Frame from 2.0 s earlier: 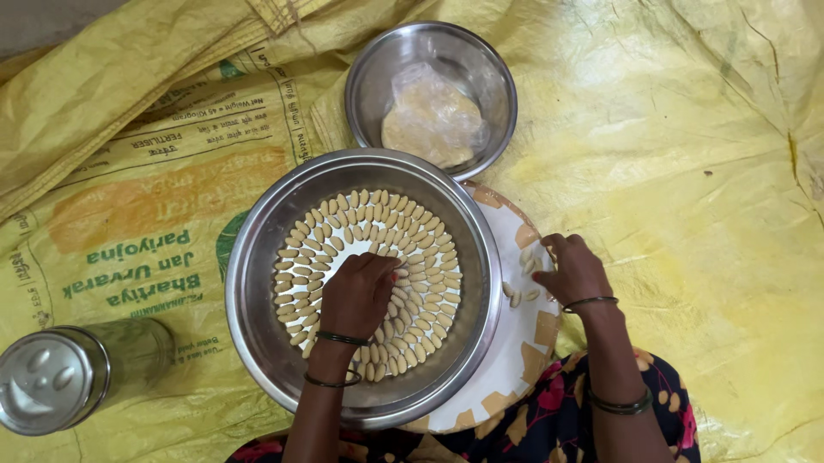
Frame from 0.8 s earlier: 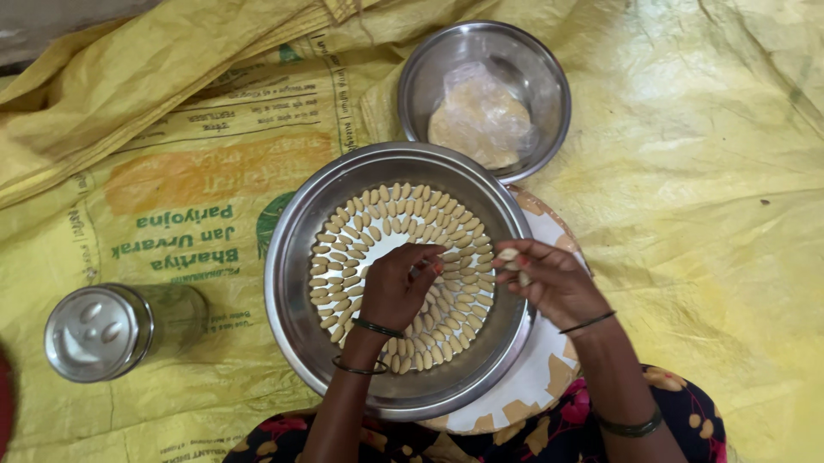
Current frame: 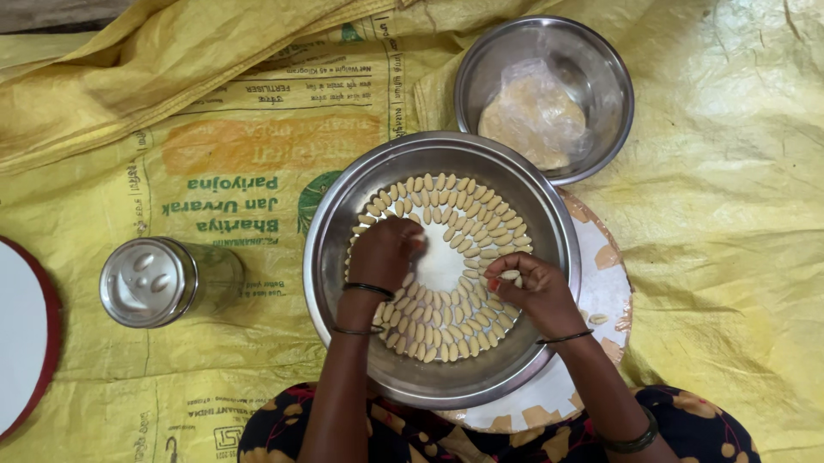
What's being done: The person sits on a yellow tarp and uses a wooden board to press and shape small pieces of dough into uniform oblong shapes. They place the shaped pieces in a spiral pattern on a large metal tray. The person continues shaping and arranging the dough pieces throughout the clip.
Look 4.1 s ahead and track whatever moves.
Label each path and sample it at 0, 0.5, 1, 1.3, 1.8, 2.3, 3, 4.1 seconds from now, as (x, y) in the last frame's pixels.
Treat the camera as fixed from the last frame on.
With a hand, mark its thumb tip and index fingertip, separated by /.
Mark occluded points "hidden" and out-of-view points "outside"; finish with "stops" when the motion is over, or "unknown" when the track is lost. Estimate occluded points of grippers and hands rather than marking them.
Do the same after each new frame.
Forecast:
oblong dough piece: (510, 274) (504, 278) (500, 273) (491, 274) (488, 274) (474, 267) (414, 236) hidden
oblong dough piece: (519, 282) (513, 285) (510, 281) (500, 285) (492, 296) (491, 292) (496, 289) (500, 283)
left hand: (415, 242)/(420, 233) (407, 248)/(416, 245) (401, 247)/(415, 245) (442, 253)/(447, 249) (478, 278)/(479, 268) (472, 275)/(466, 261) (412, 235)/(414, 229) (426, 250)/(423, 241)
right hand: (493, 284)/(490, 272) (490, 288)/(485, 275) (492, 289)/(484, 269) (497, 289)/(485, 260) (493, 295)/(485, 250) (492, 293)/(483, 254) (493, 286)/(485, 255) (503, 296)/(490, 255)

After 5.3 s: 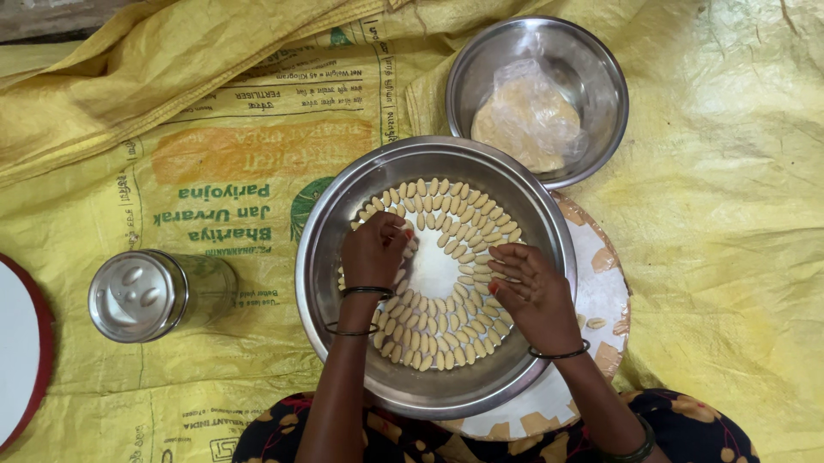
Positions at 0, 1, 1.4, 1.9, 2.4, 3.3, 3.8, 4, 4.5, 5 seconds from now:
oblong dough piece: (595, 323) (595, 323) (595, 323) (602, 300) (609, 277) (497, 266) (424, 236) (422, 241) hidden hidden
oblong dough piece: (581, 322) (581, 322) (581, 322) hidden hidden (514, 287) (520, 286) (517, 287) (512, 283) (507, 279)
left hand: (408, 231)/(402, 225) (415, 240)/(415, 244) (415, 237)/(417, 232) (481, 253)/(479, 243) (492, 269)/(495, 255) (484, 271)/(494, 256) (413, 237)/(425, 232) (415, 241)/(429, 238) (426, 253)/(425, 235) (451, 255)/(452, 237)
right hand: (491, 285)/(499, 249) (591, 257)/(596, 232) (609, 278)/(609, 264) (570, 323)/(578, 294) (605, 288)/(603, 272) (516, 282)/(508, 248) (519, 276)/(508, 256) (516, 278)/(505, 259) (515, 278)/(504, 261) (512, 292)/(502, 255)

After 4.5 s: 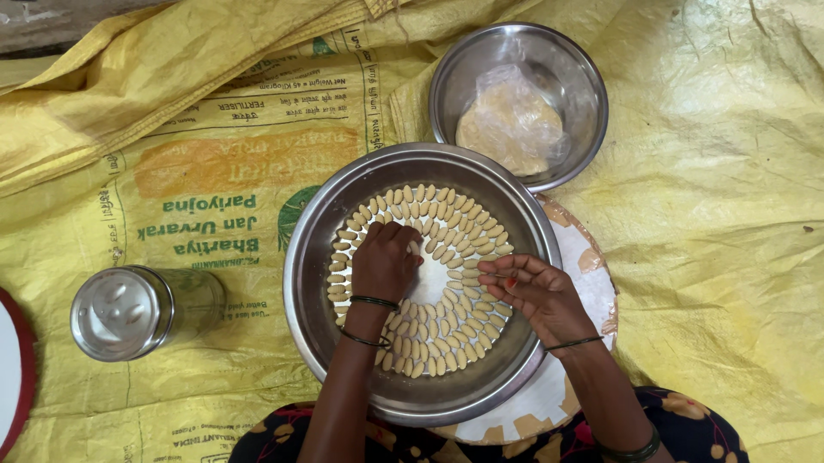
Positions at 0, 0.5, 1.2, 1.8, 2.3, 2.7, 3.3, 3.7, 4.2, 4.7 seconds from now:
oblong dough piece: (505, 287) (500, 283) (422, 237) (419, 244) (419, 249) (417, 249) hidden hidden hidden hidden
left hand: (419, 260)/(417, 242) (444, 261)/(444, 244) (431, 244)/(429, 235) (416, 243)/(413, 237) (422, 253)/(423, 243) (415, 257)/(422, 242) (424, 255)/(422, 245) (446, 252)/(447, 244) stops
right hand: (508, 282)/(496, 265) (505, 296)/(494, 260) (495, 281)/(488, 266) (496, 282)/(485, 274) (495, 281)/(484, 275) (509, 279)/(499, 269) (580, 258)/(574, 245) (562, 286)/(568, 247) (541, 301)/(547, 277) (557, 302)/(558, 282)

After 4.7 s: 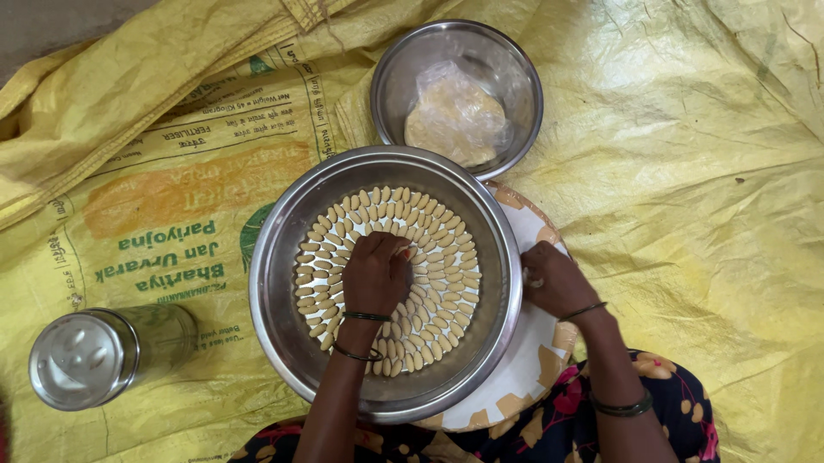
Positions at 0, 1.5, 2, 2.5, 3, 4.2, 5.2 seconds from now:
oblong dough piece: hidden hidden (445, 273) (434, 276) (392, 264) (380, 267) hidden
left hand: (402, 253)/(405, 243) (383, 271)/(380, 264) (381, 276)/(374, 269) (437, 289)/(431, 268) (397, 267)/(387, 267) (385, 283)/(370, 277) (387, 283)/(370, 273)
right hand: (521, 286)/(520, 266) (447, 276)/(440, 270) (453, 285)/(438, 258) (453, 277)/(438, 255) (449, 275)/(435, 260) (447, 275)/(435, 266) (450, 283)/(434, 264)

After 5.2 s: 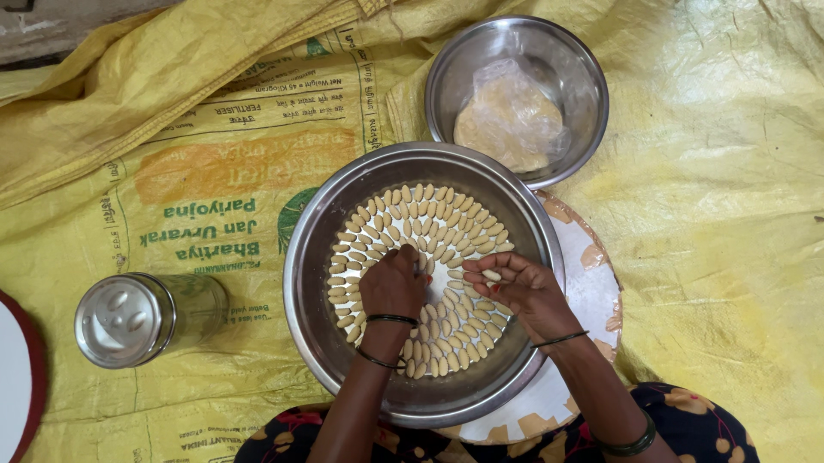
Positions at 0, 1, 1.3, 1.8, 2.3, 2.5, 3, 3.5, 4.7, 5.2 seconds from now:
oblong dough piece: (492, 275) (472, 276) (434, 269) hidden hidden hidden hidden hidden hidden hidden
oblong dough piece: hidden (494, 296) (494, 295) (494, 291) (494, 288) (494, 287) (476, 281) (437, 286) hidden hidden
left hand: (426, 277)/(411, 264) (466, 284)/(468, 272) (432, 274)/(427, 270) (435, 283)/(424, 281) (438, 273)/(425, 281) (444, 276)/(434, 277) (473, 292)/(474, 273) (433, 289)/(431, 282) (441, 281)/(447, 279) (448, 272)/(452, 264)
right hand: (493, 287)/(479, 265) (485, 281)/(479, 263) (486, 281)/(478, 268) (490, 279)/(481, 268) (490, 286)/(480, 266) (494, 298)/(480, 262) (486, 290)/(482, 267) (486, 281)/(481, 269) (597, 262)/(593, 249) (568, 290)/(566, 277)

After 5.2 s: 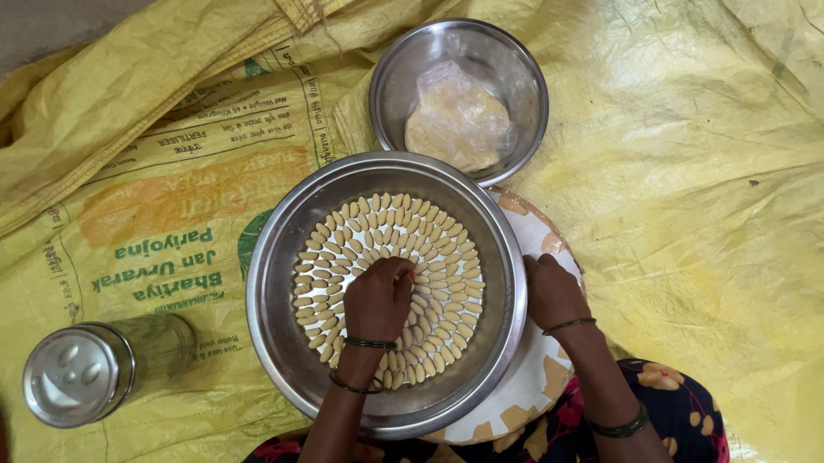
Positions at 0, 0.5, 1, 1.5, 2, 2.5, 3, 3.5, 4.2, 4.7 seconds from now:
oblong dough piece: hidden (528, 277) (434, 274) (425, 272) (371, 276) hidden hidden hidden hidden hidden
oblong dough piece: hidden (530, 266) (445, 268) (441, 268) (445, 267) (444, 269) (410, 280) (352, 287) hidden hidden
left hand: (408, 277)/(411, 268) (441, 286)/(443, 273) (437, 287)/(430, 271) (422, 283)/(423, 267) (366, 278)/(365, 281) (369, 280)/(365, 274) (389, 283)/(395, 266) (346, 287)/(352, 284) (357, 291)/(353, 292) (363, 287)/(361, 287)
right hand: (526, 279)/(522, 266) (539, 273)/(529, 255) (453, 281)/(448, 261) (451, 281)/(445, 263) (454, 274)/(448, 261) (452, 276)/(446, 264) (442, 285)/(437, 272) stops

